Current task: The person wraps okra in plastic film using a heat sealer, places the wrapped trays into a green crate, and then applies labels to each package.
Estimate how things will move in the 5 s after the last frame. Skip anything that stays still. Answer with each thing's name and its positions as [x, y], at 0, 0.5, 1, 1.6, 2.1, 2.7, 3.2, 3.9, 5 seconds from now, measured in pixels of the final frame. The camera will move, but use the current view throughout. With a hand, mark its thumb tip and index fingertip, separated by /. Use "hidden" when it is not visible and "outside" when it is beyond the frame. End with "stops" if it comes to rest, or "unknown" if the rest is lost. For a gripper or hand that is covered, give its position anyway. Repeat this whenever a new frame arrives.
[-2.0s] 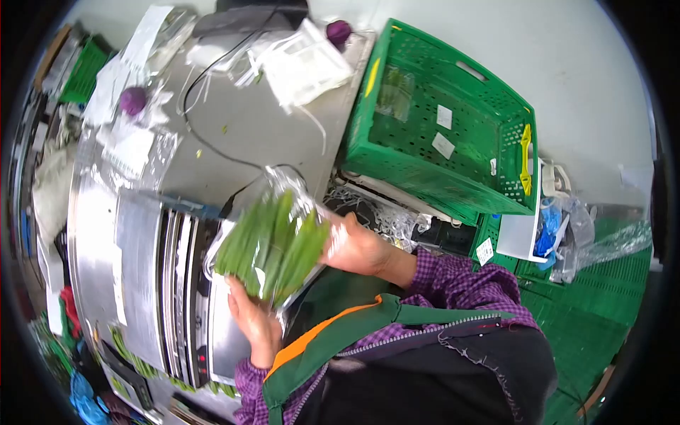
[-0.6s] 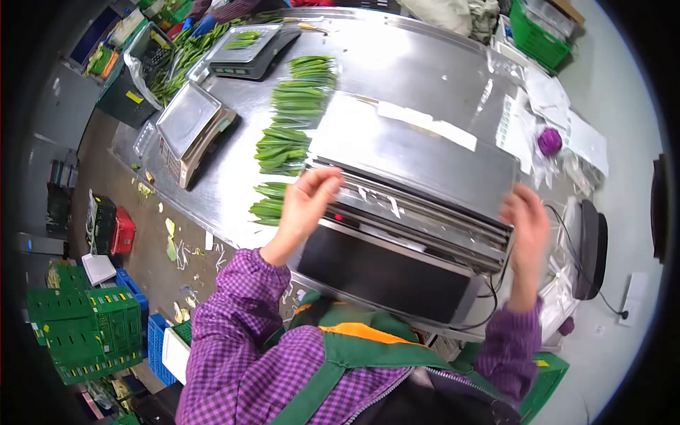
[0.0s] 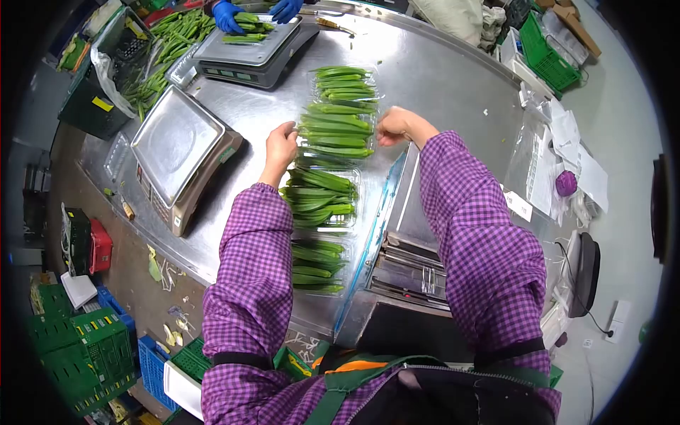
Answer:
clear tray of okra: [337, 130] [470, 182] [518, 252] [518, 252] [521, 246] [455, 350] [434, 372] [454, 386] [483, 410]
clear plastic wrapping film: [416, 276] [416, 276] [416, 276] [490, 288] [467, 267] [475, 284] stops
left hand: [296, 130]/[292, 122] [422, 190]/[418, 166] [446, 268]/[440, 247] [504, 317]/[505, 323] [500, 202]/[489, 209] [439, 325]/[431, 334] [377, 354]/[376, 362] [466, 383]/[463, 374] [498, 387]/[496, 379]
right hand: [378, 128]/[377, 131] [513, 179]/[506, 172] [542, 290]/[545, 284] [585, 308]/[583, 300] [542, 239]/[531, 238] [486, 347]/[475, 349] [484, 366]/[480, 364] [430, 406]/[432, 394] [481, 421]/[481, 421]

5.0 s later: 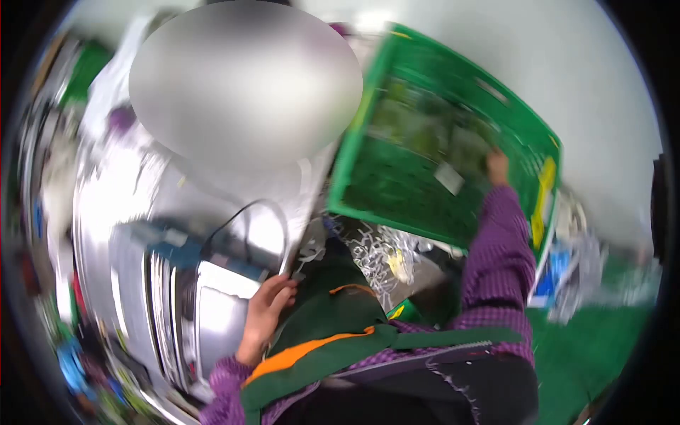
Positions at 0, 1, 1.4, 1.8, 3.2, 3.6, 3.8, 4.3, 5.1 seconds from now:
clear tray of okra: hidden [174, 374] [178, 362] [174, 380] [130, 322] [129, 323] [132, 320] [136, 312] [136, 312]
clear plastic wrapping film: [173, 321] [173, 321] [173, 321] [173, 321] [173, 321] [173, 321] [173, 321] [173, 324] [119, 346]
left hand: [286, 292]/[286, 277] [187, 390]/[187, 389] [188, 385]/[187, 383] [187, 405]/[184, 403] [130, 349]/[125, 345] [160, 371]/[158, 372] [146, 352]/[139, 347] [170, 369]/[168, 370] [118, 402]/[117, 400]
right hand: [485, 152]/[488, 149] [161, 373]/[159, 369] [163, 359]/[157, 353] [159, 373]/[158, 370] [117, 306]/[111, 301] [132, 300]/[126, 287] [132, 298]/[125, 283] [155, 307]/[152, 298] [69, 327]/[65, 328]

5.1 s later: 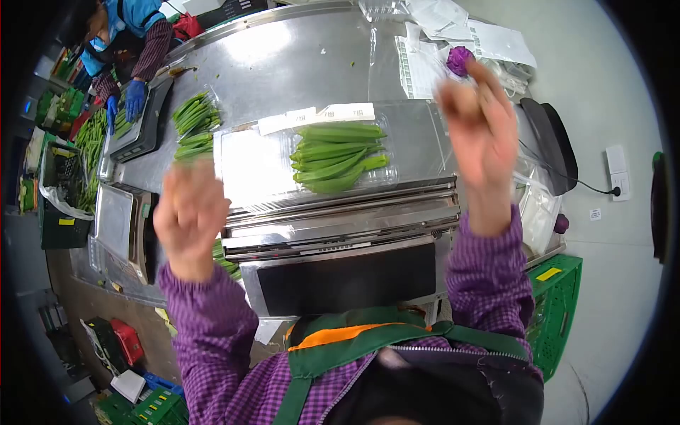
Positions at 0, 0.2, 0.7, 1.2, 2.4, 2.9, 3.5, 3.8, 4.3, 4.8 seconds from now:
clear tray of okra: [339, 156] [339, 156] [355, 236] [358, 293] [396, 355] [464, 338] [529, 366] [524, 359] [531, 359] hidden
clear plastic wrapping film: [338, 159] [336, 169] [340, 189] [344, 207] stops
left hand: [178, 172]/[189, 172] [275, 107]/[278, 106] [288, 222]/[308, 226] [309, 293]/[320, 302] [347, 353]/[358, 341] [475, 309]/[464, 309] [492, 307]/[481, 306] [480, 308]/[470, 305] [469, 312]/[460, 305] [449, 327]/[443, 317]
right hand: [477, 96]/[456, 71] [378, 95]/[373, 85] [407, 200]/[399, 214] [404, 276]/[403, 281] [441, 323]/[412, 320] [495, 318]/[489, 305] [537, 374]/[536, 373] [529, 365]/[533, 366] [533, 324]/[539, 320] [535, 319]/[542, 314]

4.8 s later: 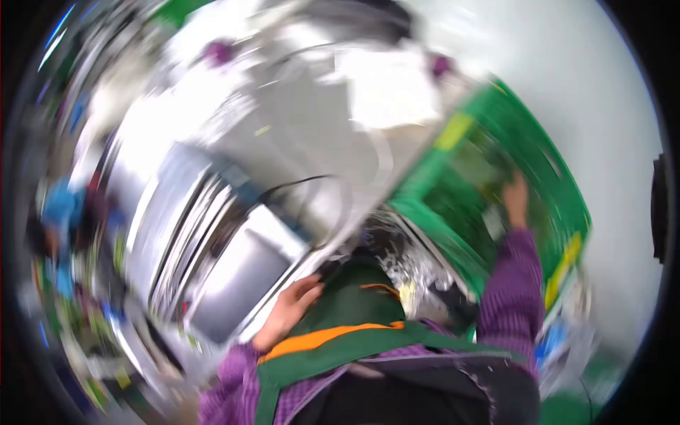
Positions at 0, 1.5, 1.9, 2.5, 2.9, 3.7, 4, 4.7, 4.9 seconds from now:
clear tray of okra: hidden [189, 352] [145, 302] [155, 225] stops
single okra pod: hidden hidden hidden hidden [154, 243] [147, 241] [145, 244] [136, 299] [131, 313]
left hand: [316, 290]/[316, 280] [186, 370]/[183, 365] [145, 330]/[139, 321] [147, 271]/[142, 262] [149, 259]/[140, 252] [147, 258]/[141, 254] [142, 262]/[135, 259] [139, 311]/[136, 303] [138, 328]/[135, 324]
right hand: [507, 183]/[513, 170] [189, 337]/[180, 325] [140, 281]/[135, 267] [167, 199]/[164, 189] [158, 225]/[153, 217] [157, 236]/[148, 229] [157, 232]/[151, 226] [142, 289]/[134, 284] [154, 310]/[147, 306]

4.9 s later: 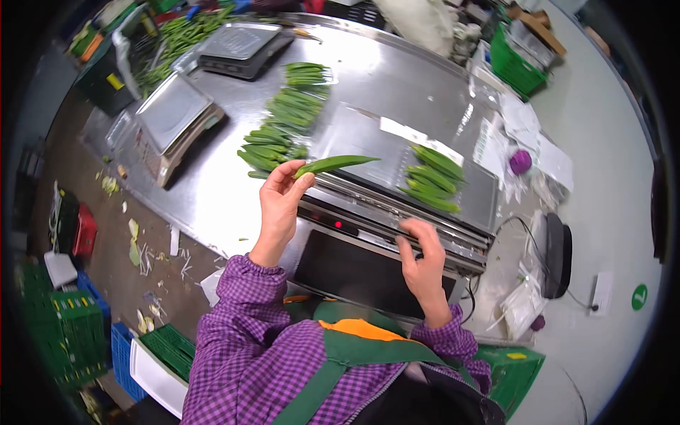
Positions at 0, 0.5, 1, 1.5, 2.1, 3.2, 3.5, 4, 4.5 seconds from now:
single okra pod: [336, 164] [252, 120] [212, 87] [219, 76] [217, 58] hidden hidden hidden hidden
left hand: [310, 177]/[305, 164] [226, 133]/[226, 131] [195, 92]/[197, 97] [205, 78]/[205, 82] [215, 64]/[212, 65] [417, 159]/[426, 153] [415, 156]/[427, 151] [369, 177]/[375, 162] [299, 176]/[301, 168]
right hand: [401, 239]/[405, 227] [303, 287]/[289, 272] [274, 388]/[190, 357] [330, 340]/[286, 334] [333, 305]/[294, 280] [461, 203]/[464, 194] [467, 191]/[475, 174] [468, 206]/[471, 193] [466, 210]/[469, 200]

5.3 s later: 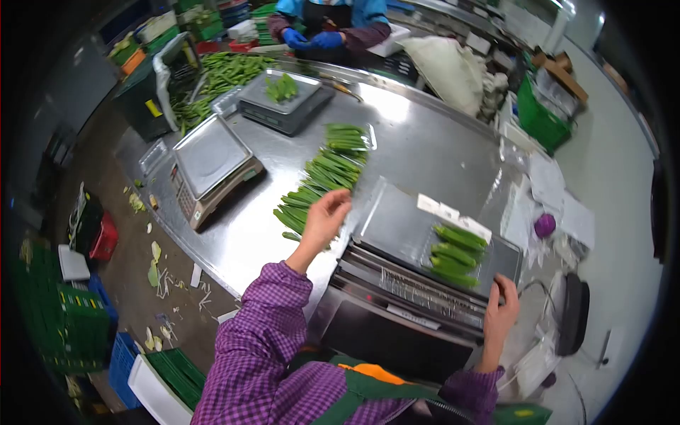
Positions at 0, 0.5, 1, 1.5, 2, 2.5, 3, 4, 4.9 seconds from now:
clear tray of okra: [457, 254] [457, 254] [457, 254] [457, 254] [457, 254] [457, 254] [457, 254] [457, 254] [438, 318]
clear plastic wrapping film: [418, 290] [418, 290] [418, 290] [418, 290] [418, 290] [428, 297] [438, 299] [466, 312] [456, 299]
left hand: [349, 206]/[348, 193] [350, 162]/[346, 145] [411, 139]/[436, 116] [446, 251]/[472, 239] [409, 247]/[410, 234] [388, 278]/[383, 268] [419, 246]/[414, 224] [408, 296]/[409, 293] [423, 283]/[421, 299]
right hand: [498, 287]/[500, 279] [497, 300]/[497, 294] [490, 313]/[491, 305] unknown

